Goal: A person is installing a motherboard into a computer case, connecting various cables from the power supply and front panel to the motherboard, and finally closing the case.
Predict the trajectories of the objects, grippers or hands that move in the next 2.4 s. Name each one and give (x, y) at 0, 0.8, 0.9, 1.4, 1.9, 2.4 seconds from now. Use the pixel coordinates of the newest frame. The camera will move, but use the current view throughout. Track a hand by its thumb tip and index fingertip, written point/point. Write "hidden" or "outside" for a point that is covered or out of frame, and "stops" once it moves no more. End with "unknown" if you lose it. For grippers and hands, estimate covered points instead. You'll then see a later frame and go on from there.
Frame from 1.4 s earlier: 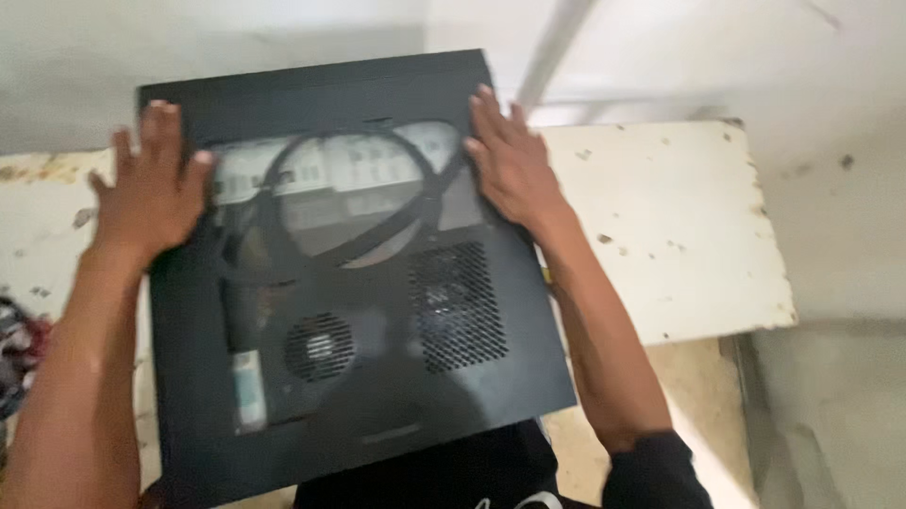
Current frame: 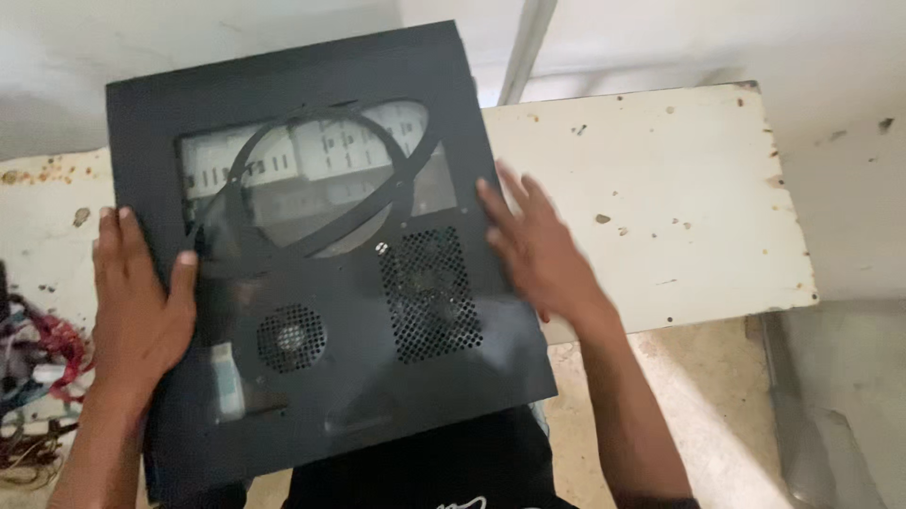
small case screws: (579, 130) (581, 140) (587, 145) (599, 197) (514, 221) hidden
left hand: (188, 262)/(126, 214) (190, 254)/(123, 205) (191, 255)/(123, 205) (185, 255)/(116, 208) (272, 243)/(349, 243) (324, 286)/(390, 298)
right hand: (499, 227)/(495, 179) (583, 148)/(577, 143) (587, 153)/(585, 146) (594, 210)/(602, 205) (497, 221)/(498, 214) (329, 358)/(306, 335)

